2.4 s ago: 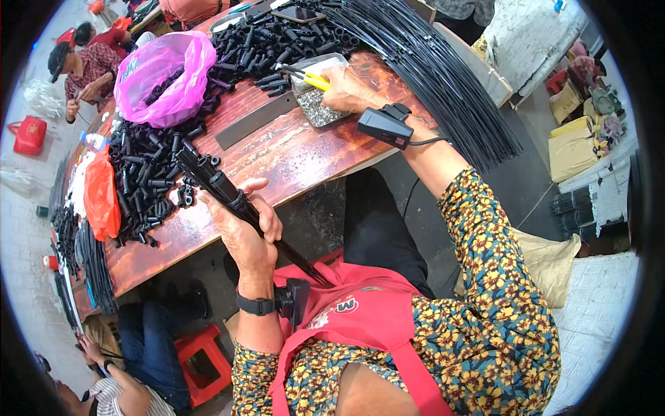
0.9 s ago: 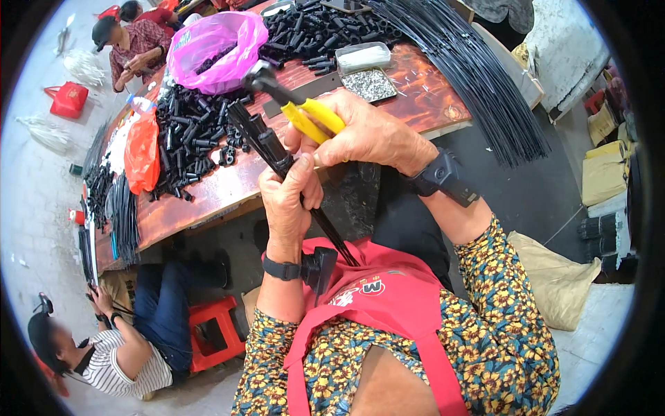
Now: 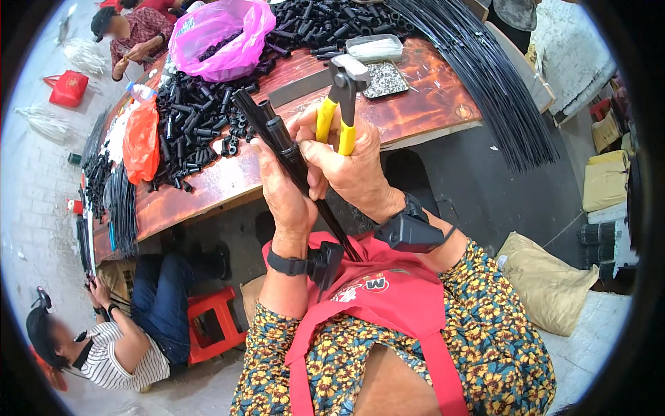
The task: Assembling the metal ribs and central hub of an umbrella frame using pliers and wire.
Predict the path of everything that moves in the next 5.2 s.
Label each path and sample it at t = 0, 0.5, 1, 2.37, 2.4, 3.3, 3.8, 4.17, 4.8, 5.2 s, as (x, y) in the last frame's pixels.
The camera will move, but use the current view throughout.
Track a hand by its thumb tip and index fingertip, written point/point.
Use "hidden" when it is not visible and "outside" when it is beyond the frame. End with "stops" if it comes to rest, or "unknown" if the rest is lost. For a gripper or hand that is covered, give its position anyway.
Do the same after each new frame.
bundle of black umbrella ribs: (296, 172) (296, 171) (296, 168) (281, 175) (281, 175) (282, 180) (283, 180) (276, 182) stops
yellow-handled pliers: (341, 104) (347, 107) (328, 141) (329, 147) (329, 147) (335, 148) (324, 146) (321, 146) (314, 146) (313, 144)
left hand: (250, 144)/(300, 126) (247, 143)/(301, 118) (247, 145)/(300, 132) (230, 149)/(304, 132) (230, 150)/(304, 132) (228, 150)/(301, 133) (228, 149)/(300, 131) (221, 148)/(285, 125) (223, 149)/(286, 126) (225, 151)/(292, 130)
right hand: (308, 147)/(302, 127) (308, 149)/(304, 129) (313, 150)/(304, 125) (363, 152)/(342, 122) (363, 152)/(342, 121) (370, 159)/(357, 132) (353, 144)/(354, 130) (347, 150)/(349, 138) (349, 150)/(348, 127) (348, 148)/(345, 121)

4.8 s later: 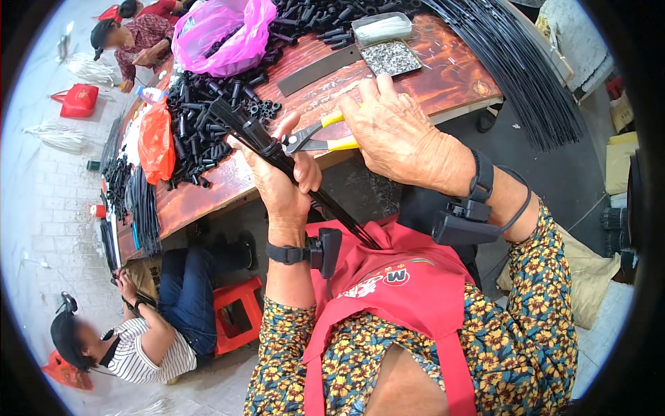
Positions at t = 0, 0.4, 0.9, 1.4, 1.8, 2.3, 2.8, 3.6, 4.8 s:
bundle of black umbrella ribs: (292, 174) (290, 171) (292, 169) (293, 174) (291, 172) (289, 171) (304, 195) (247, 208) (329, 177)
yellow-handled pliers: (328, 132) (324, 130) (321, 132) (327, 137) (330, 135) (312, 134) (372, 96) (389, 88) (389, 88)
left hand: (233, 143)/(297, 114) (235, 144)/(302, 118) (232, 144)/(295, 117) (233, 146)/(298, 121) (233, 145)/(301, 123) (229, 143)/(289, 117) (287, 138)/(276, 124) (110, 234)/(107, 216) (279, 109)/(267, 85)
right hand: (363, 134)/(361, 110) (362, 132)/(356, 104) (371, 130)/(361, 104) (361, 140)/(355, 112) (366, 141)/(362, 124) (347, 139)/(347, 127) (346, 118)/(355, 107) (350, 237)/(338, 223) (357, 229)/(361, 216)

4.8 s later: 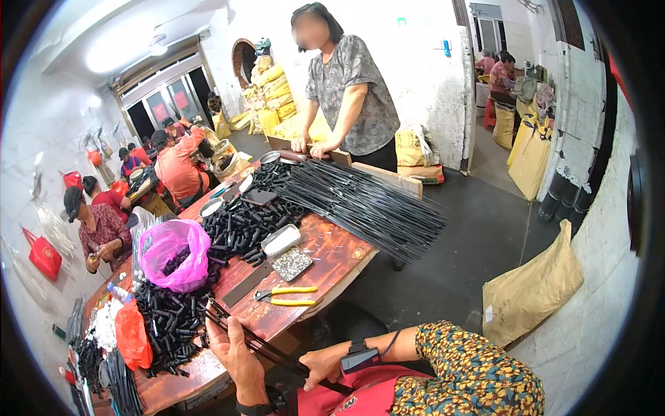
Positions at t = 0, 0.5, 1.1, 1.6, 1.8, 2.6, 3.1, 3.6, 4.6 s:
bundle of black umbrella ribs: (272, 354) (269, 333) (256, 332) (257, 333) (258, 331) (259, 334) (253, 332) (261, 339) (261, 327)
thin silver tie wire: hidden hidden hidden (198, 291) hidden hidden hidden (227, 284) (228, 286)
left hand: (228, 317)/(217, 303) (235, 301)/(232, 284) (203, 286)/(223, 299) (199, 293)/(203, 291) (201, 293)/(206, 289) (210, 297)/(214, 290) (207, 300)/(207, 295) (211, 303)/(214, 301) (216, 349)/(208, 346)
right hand: (312, 385)/(312, 377) (236, 296)/(232, 295) (217, 307)/(230, 305) (219, 307)/(227, 303) (221, 300)/(226, 298) (223, 303)/(230, 303) (218, 304)/(230, 303) (224, 309)/(231, 314) (231, 285)/(233, 292)

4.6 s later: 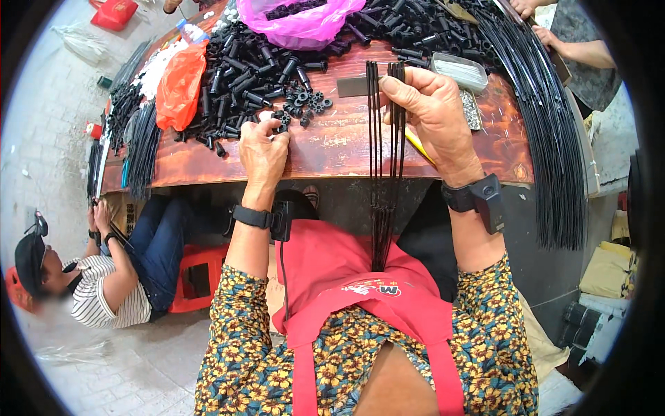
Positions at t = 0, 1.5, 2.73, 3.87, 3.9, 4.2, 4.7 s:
bundle of black umbrella ribs: (384, 166) (382, 197) (383, 189) (377, 188) (378, 188) (377, 189) (366, 189)
black plastic ring hub: (277, 127) (356, 60) (353, 69) (348, 66) (349, 66) (348, 74) (328, 78)
left hand: (284, 134)/(277, 124) (340, 45)/(362, 41) (339, 47)/(352, 44) (338, 48)/(343, 49) (338, 49)/(343, 50) (325, 53)/(341, 57) (316, 84)/(323, 62)
right hand: (387, 79)/(381, 89) (358, 111)/(354, 116) (355, 105)/(359, 117) (349, 107)/(356, 109) (349, 108)/(355, 110) (348, 114)/(356, 118) (330, 122)/(346, 124)

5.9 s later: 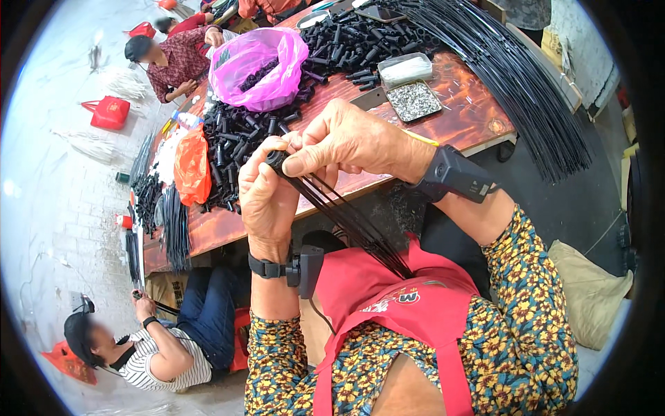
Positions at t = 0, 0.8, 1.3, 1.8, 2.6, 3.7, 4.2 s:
bundle of black umbrella ribs: (338, 215) (353, 204) (361, 197) (356, 198) (343, 214) (350, 229) (364, 234)
black plastic ring hub: (276, 160) (300, 127) (319, 115) (312, 120) (297, 184) (313, 192) (341, 217)
thin silver tie wire: hidden hidden hidden hidden hidden (327, 191) (351, 215)
left hand: (257, 172)/(284, 144) (289, 138)/(286, 120) (313, 131)/(317, 128) (318, 135)/(332, 108) (294, 194)/(323, 178) (293, 194)/(327, 199) (326, 215)/(354, 215)
right hand: (286, 166)/(311, 173) (304, 160)/(327, 148) (325, 141)/(323, 144) (328, 146)/(326, 169) (348, 233)/(356, 231) (332, 195)/(335, 190) (356, 213)/(364, 224)

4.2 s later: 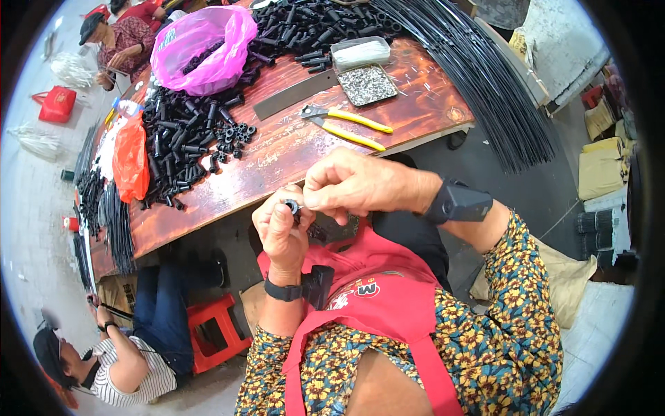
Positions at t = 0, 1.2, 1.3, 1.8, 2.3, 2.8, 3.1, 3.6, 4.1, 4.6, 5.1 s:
bundle of black umbrella ribs: (317, 227) (276, 238) (277, 239) (284, 247) (285, 251) (292, 250) (285, 241) (290, 241) (281, 235) (282, 236) (287, 219)
yellow-handled pliers: (337, 122) (279, 204) (278, 203) (306, 213) (311, 233) (326, 235) (308, 193) (327, 211) (296, 197) (301, 194) (382, 56)
black plastic ring hub: (291, 208) (238, 208) (239, 208) (259, 221) (256, 232) (266, 229) (256, 215) (264, 212) (245, 202) (247, 197) (241, 198)
thin silver tie wire: (302, 206) (254, 198) (254, 199) (275, 216) (278, 230) (283, 230) (272, 208) (284, 205) (260, 195) hidden hidden
left hand: (274, 207)/(306, 206) (207, 209)/(260, 178) (207, 210)/(260, 178) (287, 224)/(271, 182) (279, 244)/(281, 200) (290, 246)/(288, 192) (287, 222)/(285, 190) (286, 219)/(292, 194) (204, 195)/(272, 175) (206, 191)/(267, 171) (219, 213)/(265, 195)
right hand: (308, 203)/(317, 215) (314, 198)/(285, 165) (313, 194)/(285, 162) (345, 239)/(320, 213) (343, 256)/(327, 241) (348, 264)/(351, 264) (349, 187)/(321, 156) (363, 225)/(360, 199) (324, 206)/(311, 171) (319, 191)/(323, 179) (394, 80)/(390, 76)

